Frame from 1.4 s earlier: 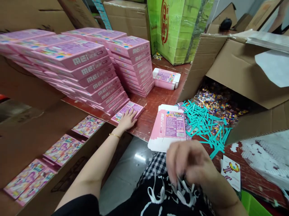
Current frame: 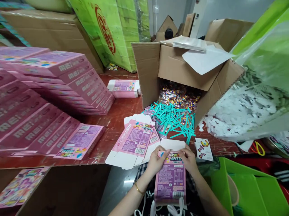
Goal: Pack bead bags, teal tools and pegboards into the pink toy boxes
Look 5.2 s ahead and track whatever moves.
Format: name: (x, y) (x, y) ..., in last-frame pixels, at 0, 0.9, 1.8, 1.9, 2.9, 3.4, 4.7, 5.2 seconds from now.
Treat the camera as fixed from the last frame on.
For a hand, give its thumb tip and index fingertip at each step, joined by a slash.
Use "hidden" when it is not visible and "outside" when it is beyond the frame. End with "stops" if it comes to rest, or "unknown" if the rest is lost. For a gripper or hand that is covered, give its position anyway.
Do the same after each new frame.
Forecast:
pink toy box: (171, 177) (180, 159) (166, 173) (167, 171) (152, 153) hidden (144, 142) (144, 142)
bag of colorful beads: hidden hidden hidden hidden hidden (180, 93) (178, 158) (178, 162)
white pattern card: hidden hidden hidden hidden hidden hidden (215, 131) (207, 140)
left hand: (168, 151)/(166, 153) (166, 144)/(161, 144) (166, 172)/(159, 160) (167, 170)/(160, 158) (153, 145)/(145, 140) unknown
right hand: (179, 150)/(180, 152) (193, 171)/(188, 148) unknown

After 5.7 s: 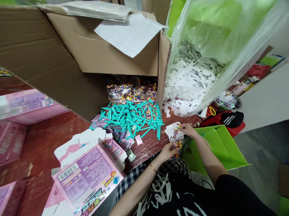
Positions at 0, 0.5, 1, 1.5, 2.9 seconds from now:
bag of colorful beads: (177, 148) (174, 154) (158, 153) (146, 168) hidden
white pattern card: (176, 131) (179, 115) (176, 106) (143, 150) (115, 156)
white pegboard: hidden hidden (181, 111) (154, 161) (120, 170)
left hand: (180, 149)/(179, 148) (177, 152)/(176, 152) (155, 150)/(157, 146) (147, 155)/(148, 149) unknown
right hand: (178, 128)/(179, 129) (183, 113)/(184, 114) (173, 109)/(178, 106) (148, 132)/(145, 130) (112, 158)/(119, 145)

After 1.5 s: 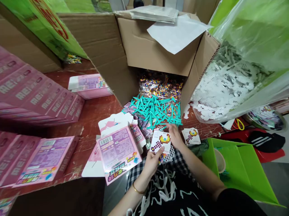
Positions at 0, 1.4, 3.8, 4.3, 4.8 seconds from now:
pink toy box: (119, 151) hidden hidden (89, 152) (33, 164)
pink toy box: hidden hidden (88, 170) (88, 170) (76, 174)
white pattern card: (161, 142) (139, 138) hidden hidden hidden
white pegboard: (169, 155) (141, 152) hidden hidden hidden
right hand: (168, 127)/(165, 124) (138, 139)/(142, 131) unknown

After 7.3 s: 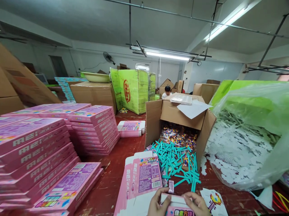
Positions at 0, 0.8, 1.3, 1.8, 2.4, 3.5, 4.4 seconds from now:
pink toy box: (179, 209) outside outside outside outside (146, 181) (147, 182)
left hand: (172, 194)/(170, 193) (170, 188)/(165, 187) outside/(182, 196) unknown
right hand: (185, 195)/(183, 200) outside/(191, 206) outside (177, 180)/(178, 177) (173, 188)/(176, 183) (181, 129)/(179, 130) (219, 188)/(222, 190)

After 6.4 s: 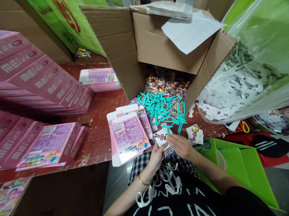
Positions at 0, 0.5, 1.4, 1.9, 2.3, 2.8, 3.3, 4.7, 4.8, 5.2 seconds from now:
pink toy box: (130, 137) (130, 137) (151, 156) (154, 164) (159, 168) (159, 174) (162, 174) (34, 147) stops
pink toy box: (129, 128) (129, 128) (129, 128) (129, 128) (129, 128) (129, 128) (129, 128) (132, 128) (134, 126) (135, 146)
white pattern card: (162, 137) (166, 141) hidden hidden hidden hidden hidden hidden hidden hidden
teal plastic tool: (168, 130) (169, 140) (187, 122) (156, 147) hidden hidden hidden hidden hidden hidden
left hand: (166, 142)/(164, 137) (170, 149)/(167, 138) (139, 165)/(130, 157) (155, 161)/(147, 154) (150, 154)/(143, 145) (158, 160)/(148, 150) (151, 150)/(151, 153) (86, 144)/(66, 139) (116, 147)/(105, 136) (141, 159)/(130, 148)
right hand: (174, 143)/(167, 138) (173, 138)/(175, 126) (189, 121)/(181, 114) (156, 157)/(156, 144) (165, 148)/(167, 142) (161, 153)/(161, 153) (164, 150)/(157, 147) (128, 117)/(128, 113) (126, 118)/(128, 113) (122, 147)/(126, 148)

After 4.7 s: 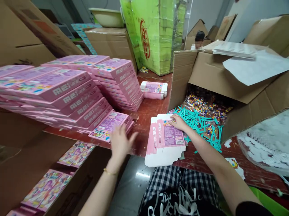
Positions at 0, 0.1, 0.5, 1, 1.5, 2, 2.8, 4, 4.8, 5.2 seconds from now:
pink toy box: (169, 133) (170, 133) (185, 152) (195, 187) (203, 193) (206, 194) (206, 196) (197, 192) (185, 169) (164, 149)
left hand: (139, 134)/(130, 125) (156, 145)/(151, 133) (182, 166)/(173, 151) (193, 163)/(189, 156) (199, 159)/(196, 158) (202, 161)/(198, 161) (207, 174)/(203, 166) (189, 201)/(184, 177) (186, 165)/(177, 156) (162, 145)/(149, 135)
right hand: (168, 123)/(169, 120) (167, 123)/(168, 119) (182, 148)/(182, 151) (207, 160)/(204, 166) (213, 164)/(209, 162) (216, 169)/(212, 165) (223, 182)/(217, 173) (187, 141)/(189, 142) (211, 141)/(209, 140) (204, 101)/(202, 103)

